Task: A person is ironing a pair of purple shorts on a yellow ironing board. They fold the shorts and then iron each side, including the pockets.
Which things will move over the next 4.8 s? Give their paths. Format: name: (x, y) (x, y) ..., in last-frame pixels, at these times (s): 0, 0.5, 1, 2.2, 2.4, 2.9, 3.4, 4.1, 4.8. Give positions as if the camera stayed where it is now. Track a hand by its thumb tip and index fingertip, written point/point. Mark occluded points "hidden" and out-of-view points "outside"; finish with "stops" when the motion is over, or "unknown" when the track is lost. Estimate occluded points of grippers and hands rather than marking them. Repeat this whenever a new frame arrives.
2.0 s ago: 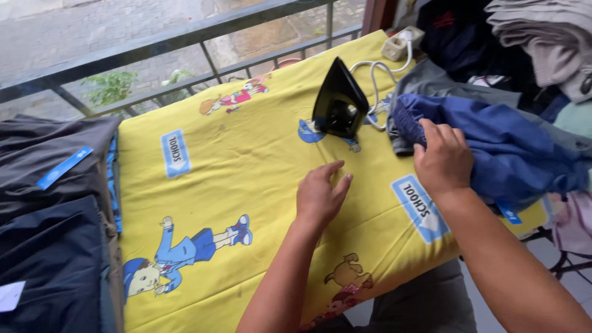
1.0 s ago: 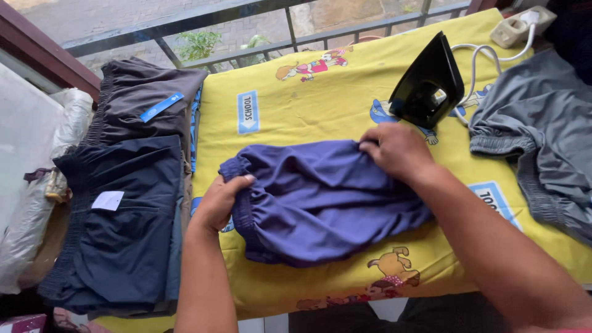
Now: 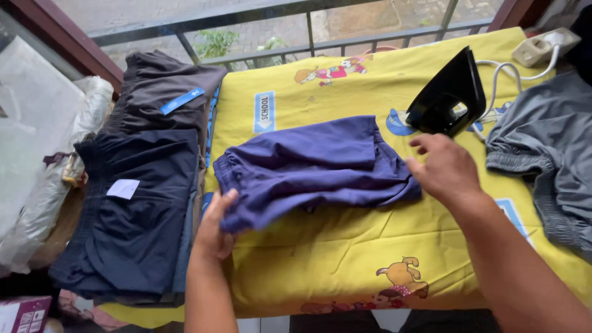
purple shorts: (313, 169) (304, 186) (299, 180) (327, 136) (330, 150) (330, 160) (331, 162) (341, 159) (344, 164)
left hand: (235, 192)/(237, 178) (238, 218)/(206, 192) (223, 210)/(203, 189) (247, 170)/(240, 158) (251, 188)/(246, 172) (275, 122)/(263, 124) (283, 120)/(277, 107) (325, 109)/(323, 106) (355, 113)/(368, 114)
right hand: (408, 159)/(410, 145) (378, 175)/(392, 179) (356, 225)/(344, 193) (411, 159)/(393, 156) (426, 176)/(409, 175) (375, 162)/(383, 138) (369, 170)/(384, 137) (368, 183)/(378, 149) (351, 206)/(353, 172)

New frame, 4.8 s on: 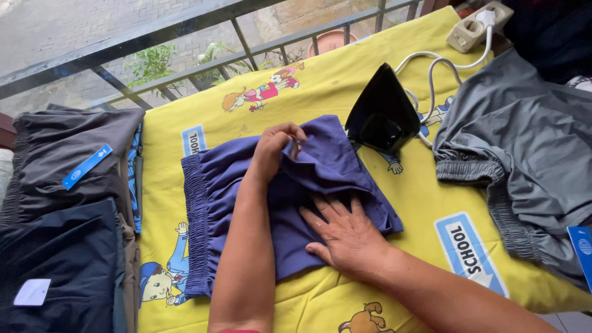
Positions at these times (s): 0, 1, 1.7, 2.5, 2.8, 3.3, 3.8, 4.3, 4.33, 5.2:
left hand: (289, 144)/(304, 141) (301, 128)/(304, 118) (303, 110)/(307, 106) (314, 140)/(318, 113) (313, 130)/(316, 110) (324, 123)/(320, 106) (293, 134)/(287, 118) (245, 147)/(230, 130) (243, 148)/(232, 133) (283, 209)/(254, 165)
right hand: (306, 248)/(301, 209) (354, 195)/(375, 169) (357, 188)/(366, 163) (350, 201)/(347, 160) (355, 195)/(369, 157) (364, 216)/(367, 155) (328, 215)/(322, 177) (304, 191)/(301, 158) (299, 181)/(297, 150) (314, 217)/(326, 169)

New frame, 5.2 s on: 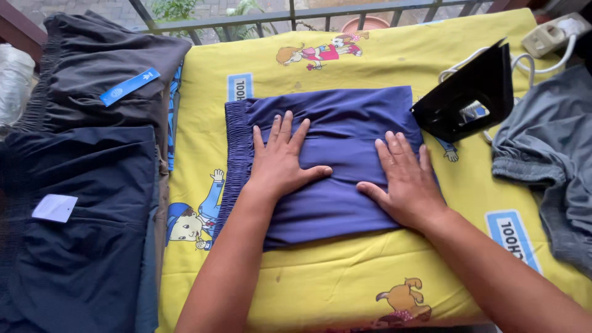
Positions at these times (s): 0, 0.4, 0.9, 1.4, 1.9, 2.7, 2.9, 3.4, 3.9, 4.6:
black clothes iron: (467, 96) (467, 96) (467, 96) (467, 96) (467, 96) (378, 154) (378, 147) (407, 133) (413, 172) (362, 213)
left hand: (333, 172)/(307, 123) (374, 182)/(354, 122) (335, 135)/(317, 101) (322, 142)/(278, 109) (319, 139)/(278, 108) (322, 147)/(286, 113) stops
right hand: (359, 187)/(379, 143) (471, 123)/(473, 145) (402, 129)/(393, 124) (338, 109)/(376, 89) (383, 119)/(379, 116) (368, 124)/(392, 114) (362, 114)/(386, 107) (394, 103)/(423, 102) (405, 145)/(430, 142) (363, 225)/(370, 202)

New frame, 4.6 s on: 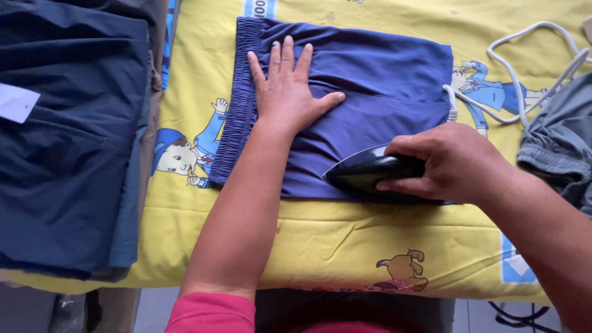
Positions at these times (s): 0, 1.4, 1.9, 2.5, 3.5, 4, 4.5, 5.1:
purple shorts: (338, 113) (338, 113) (333, 110) (338, 109) (359, 120) (349, 117) (349, 126) (349, 126)
black clothes iron: (384, 176) (336, 126) (316, 120) (302, 147) (278, 168) (287, 94) (293, 53) (420, 92)
left hand: (344, 95)/(308, 44) (241, 80)/(214, 49) (240, 105)/(228, 106) (241, 115)/(222, 94) (229, 102)/(221, 84) (239, 65)/(211, 21) (289, 133)/(263, 79) (291, 129)/(265, 77)
right hand: (384, 188)/(396, 165) (317, 107)/(347, 89) (291, 103)/(328, 94) (285, 140)/(306, 137) (257, 163)/(282, 147) (259, 89)/(284, 78) (261, 22)/(289, 14) (395, 60)/(421, 57)

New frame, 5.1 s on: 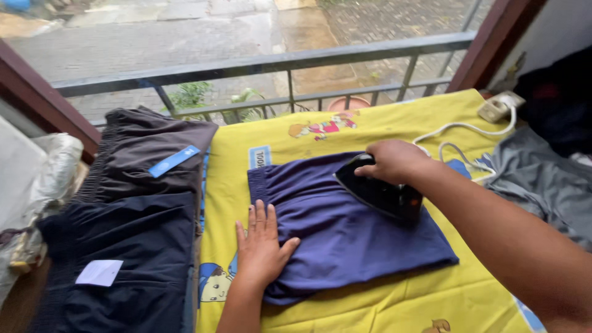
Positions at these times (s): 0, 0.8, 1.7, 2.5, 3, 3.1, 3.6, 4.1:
black clothes iron: (381, 188) (417, 243) (459, 200) (413, 214) (409, 232) (402, 228) (386, 252) (311, 277)
left hand: (297, 238)/(270, 204) (292, 241)/(268, 207) (415, 259)/(410, 258) (344, 229)/(317, 193) (296, 301)/(277, 256) (301, 280)/(279, 248) (301, 261)/(291, 230) (184, 292)/(213, 236)
right hand: (355, 172)/(373, 165) (405, 244)/(420, 226) (450, 171)/(467, 171) (392, 187)/(411, 183) (386, 222)/(404, 215) (383, 219)/(389, 209) (372, 257)/(370, 242) (297, 287)/(298, 267)

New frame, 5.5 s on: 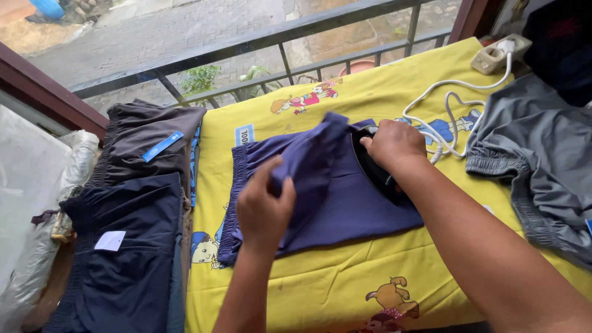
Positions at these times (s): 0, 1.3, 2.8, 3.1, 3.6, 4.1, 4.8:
purple shorts: (319, 190) (325, 207) (316, 199) (316, 197) (317, 194) stops
black clothes iron: (381, 166) (373, 177) (309, 147) (298, 146) (304, 144) (368, 143) (375, 161)
left hand: (288, 183)/(280, 160) (267, 156)/(268, 152) (242, 171)/(207, 154) (235, 163)/(216, 157) (240, 176)/(222, 163) stops
right hand: (364, 139)/(384, 135) (357, 130)/(359, 125) (293, 140)/(296, 125) (280, 142)/(283, 128) (285, 139)/(291, 126) (352, 124)/(368, 115) (359, 136)/(379, 129)

